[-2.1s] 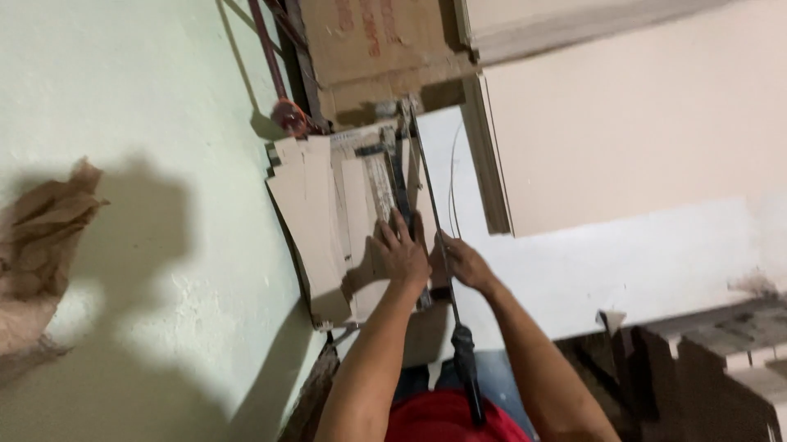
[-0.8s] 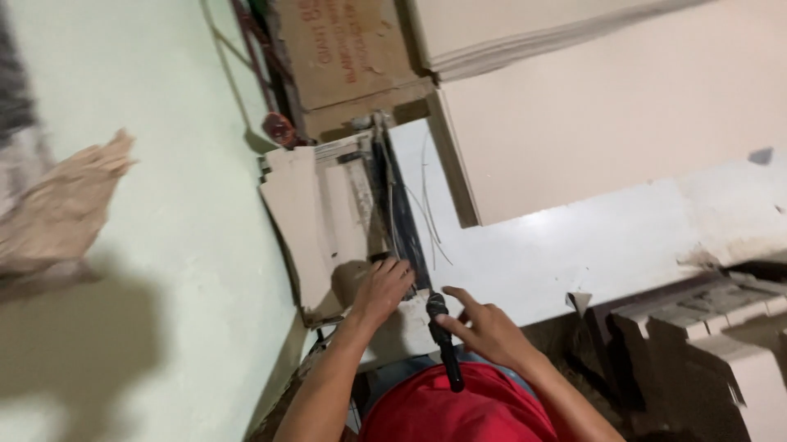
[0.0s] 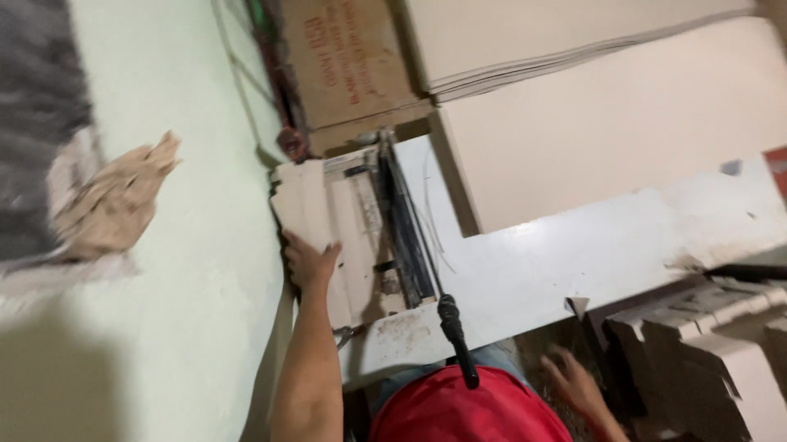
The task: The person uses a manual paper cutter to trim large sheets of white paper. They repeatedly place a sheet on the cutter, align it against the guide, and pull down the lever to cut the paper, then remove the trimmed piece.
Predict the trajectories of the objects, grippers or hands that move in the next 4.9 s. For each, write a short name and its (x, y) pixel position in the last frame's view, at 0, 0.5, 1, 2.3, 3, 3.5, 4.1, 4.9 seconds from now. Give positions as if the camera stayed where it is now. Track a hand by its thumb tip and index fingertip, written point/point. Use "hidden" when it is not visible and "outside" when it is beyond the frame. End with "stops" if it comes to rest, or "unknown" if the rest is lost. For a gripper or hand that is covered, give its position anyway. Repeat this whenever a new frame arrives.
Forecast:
large cream paper sheet: (615, 123) (615, 123) (615, 123) (639, 118) (657, 115) (708, 105) (602, 199) (556, 177)
left hand: (335, 240)/(280, 231) (337, 247)/(294, 236) (511, 220)/(485, 205) (509, 206)/(495, 207) (524, 192)/(512, 192) (571, 233)/(573, 206) (403, 330)/(396, 315) (411, 261)/(397, 214)
right hand: (543, 362)/(548, 350) (555, 393)/(558, 386) (566, 198)/(562, 211) (571, 197)/(570, 205) (570, 200)/(562, 213) (680, 195)/(658, 209) (523, 273)/(525, 299) (476, 257)/(477, 275)

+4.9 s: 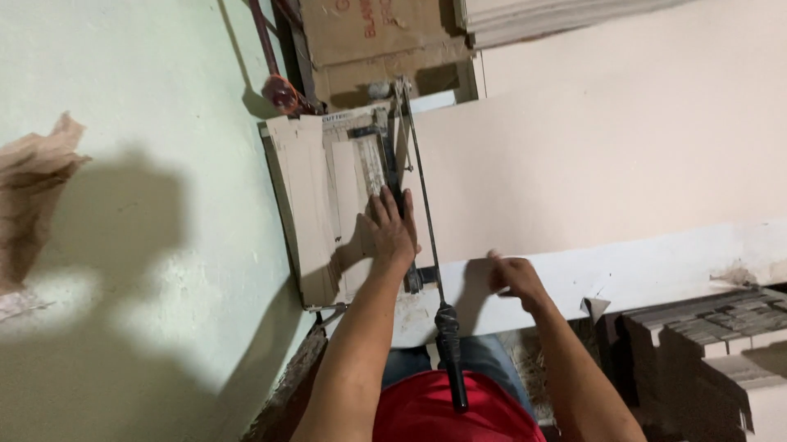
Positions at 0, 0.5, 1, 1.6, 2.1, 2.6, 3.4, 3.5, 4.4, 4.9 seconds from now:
large cream paper sheet: (615, 166) (615, 166) (615, 166) (617, 168) (610, 180) (617, 177) (617, 177) (637, 183) (616, 186) (619, 175)
narrow cream paper strip: hidden (407, 190) (402, 223) (356, 205) (354, 199) (354, 199) (354, 199) hidden hidden hidden
narrow cream paper strip: hidden hidden hidden hidden hidden hidden (398, 215) (365, 211) (353, 195) (353, 195)
left hand: (417, 248)/(406, 193) (403, 248)/(405, 190) (423, 281)/(418, 293) (375, 270)/(373, 263) (416, 253)/(405, 209) (415, 262)/(407, 200) (412, 266)/(409, 273) (400, 287)/(397, 287) (425, 251)/(406, 205) (416, 256)/(403, 203)
right hand: (493, 254)/(490, 271) (441, 332)/(446, 293) (454, 271)/(449, 254) (518, 249)/(523, 264) (495, 259)/(490, 270) (422, 347)/(456, 295) (512, 275)/(526, 274) (534, 256)/(549, 266) (508, 265)/(503, 274) (479, 282)/(484, 281)

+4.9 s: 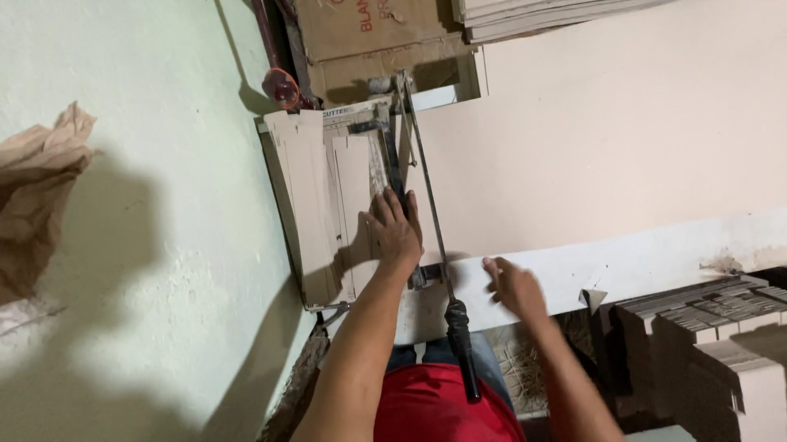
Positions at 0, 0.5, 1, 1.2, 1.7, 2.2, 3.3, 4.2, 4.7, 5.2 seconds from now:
large cream paper sheet: (609, 166) (609, 166) (609, 166) (638, 177) (624, 177) (626, 176) (626, 176) (622, 176) (630, 171) (630, 171)
narrow cream paper strip: hidden (414, 192) (385, 209) (355, 200) (354, 198) (354, 198) hidden hidden hidden hidden
left hand: (421, 251)/(406, 198) (417, 249)/(413, 192) (406, 280)/(404, 282) (366, 275)/(375, 269) (430, 255)/(412, 210) (413, 254)/(414, 199) (407, 278)/(406, 276) (431, 258)/(414, 207) (418, 258)/(414, 200) (427, 246)/(445, 221)
right hand: (486, 275)/(489, 274) (445, 325)/(456, 287) (532, 248)/(547, 256) (543, 248)/(544, 258) (502, 251)/(493, 265) (446, 334)/(458, 293) (429, 263)/(431, 242) (501, 256)/(492, 266) (433, 349)/(463, 296) (462, 340)/(476, 296)

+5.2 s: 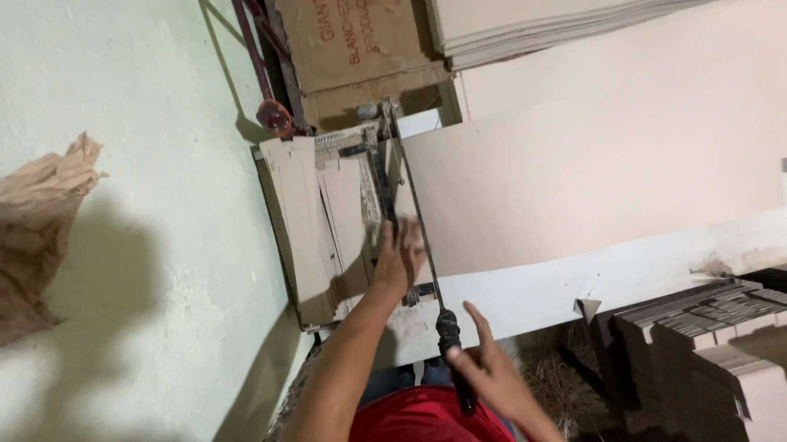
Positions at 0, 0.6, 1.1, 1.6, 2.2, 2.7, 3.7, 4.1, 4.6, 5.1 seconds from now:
large cream paper sheet: (596, 178) (619, 204) (588, 186) (588, 186) (588, 186) (604, 192) (564, 196) (574, 189) stops
narrow cream paper strip: (406, 206) (348, 222) (348, 217) (348, 217) (348, 217) hidden hidden hidden hidden hidden
narrow cream paper strip: hidden hidden hidden (409, 209) (409, 209) (348, 222) stops
narrow cream paper strip: hidden hidden hidden hidden hidden hidden hidden hidden (407, 208) (403, 235)
left hand: (416, 262)/(432, 237) (362, 293)/(371, 284) (417, 272)/(400, 220) (414, 271)/(402, 214) (412, 265)/(426, 232) (368, 290)/(375, 286) (418, 271)/(401, 217) (408, 271)/(399, 213) (406, 270)/(402, 214) (427, 289)/(410, 295)
right hand: (448, 350)/(463, 307) (523, 276)/(516, 290) (479, 268)/(476, 286) (433, 335)/(446, 302) (434, 351)/(455, 305) (542, 256)/(542, 266) (502, 274)/(492, 281) (485, 288)/(482, 296) (442, 344)/(447, 307) (494, 291)/(497, 287)

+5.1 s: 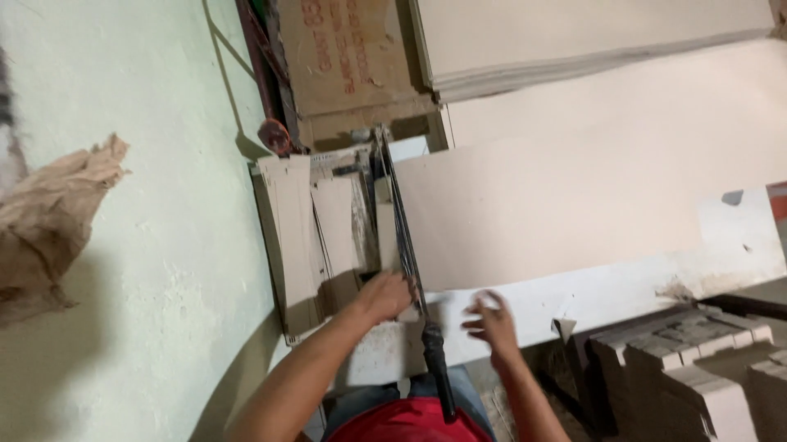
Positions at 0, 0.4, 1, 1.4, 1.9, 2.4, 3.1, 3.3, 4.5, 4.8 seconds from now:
large cream paper sheet: (553, 206) (556, 226) (536, 203) (536, 203) (536, 203) (550, 204) (531, 236) (521, 211) (529, 201) (529, 201)
narrow cream paper strip: (390, 246) (340, 233) (337, 227) (337, 227) (337, 227) hidden hidden hidden hidden hidden
narrow cream paper strip: hidden hidden hidden (392, 218) (392, 218) (352, 230) (338, 225) stops
narrow cream paper strip: hidden hidden hidden hidden hidden hidden hidden hidden (391, 221) (389, 237)
left hand: (412, 298)/(396, 303) (360, 305)/(361, 287) (394, 272)/(384, 225) (399, 278)/(388, 221) (399, 278)/(391, 222) (379, 298)/(379, 299) (393, 260)/(386, 227) (405, 272)/(389, 231) (398, 279)/(396, 226) (404, 286)/(399, 293)
right hand: (476, 297)/(479, 295) (509, 287)/(512, 301) (462, 297)/(460, 308) (417, 338)/(427, 312) (419, 342)/(427, 312) (510, 264)/(526, 280) (486, 297)/(484, 304) (481, 278)/(476, 286) (414, 349)/(433, 316) (433, 284)/(432, 271)

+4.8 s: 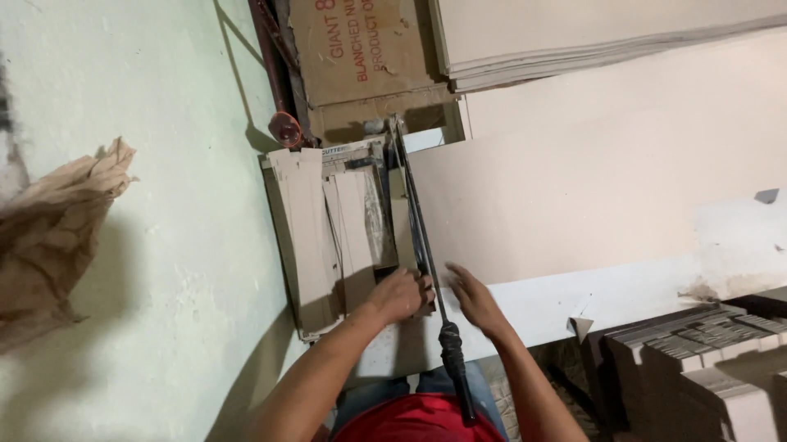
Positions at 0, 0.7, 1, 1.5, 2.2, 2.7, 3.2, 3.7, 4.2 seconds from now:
large cream paper sheet: (556, 200) (565, 216) (537, 223) (545, 210) (545, 210) (538, 232) (533, 209) stops
narrow cream paper strip: (405, 239) (348, 228) (349, 229) (349, 229) (349, 229) hidden hidden hidden hidden
narrow cream paper strip: hidden hidden hidden hidden (408, 230) (341, 240) stops
narrow cream paper strip: hidden hidden hidden hidden hidden hidden hidden (408, 222) (386, 241)
left hand: (420, 290)/(414, 297) (370, 288)/(372, 278) (393, 280)/(389, 253) (412, 282)/(404, 223) (418, 278)/(418, 266) (374, 287)/(376, 282) (414, 280)/(403, 229) (412, 278)/(406, 224) (402, 308)/(403, 313)
right hand: (450, 288)/(449, 274) (529, 278)/(534, 291) (494, 295)/(485, 305) (444, 330)/(459, 299) (477, 322)/(471, 318) (509, 297)/(511, 307) (459, 306)/(463, 301) (434, 349)/(447, 313) (514, 283)/(523, 287)

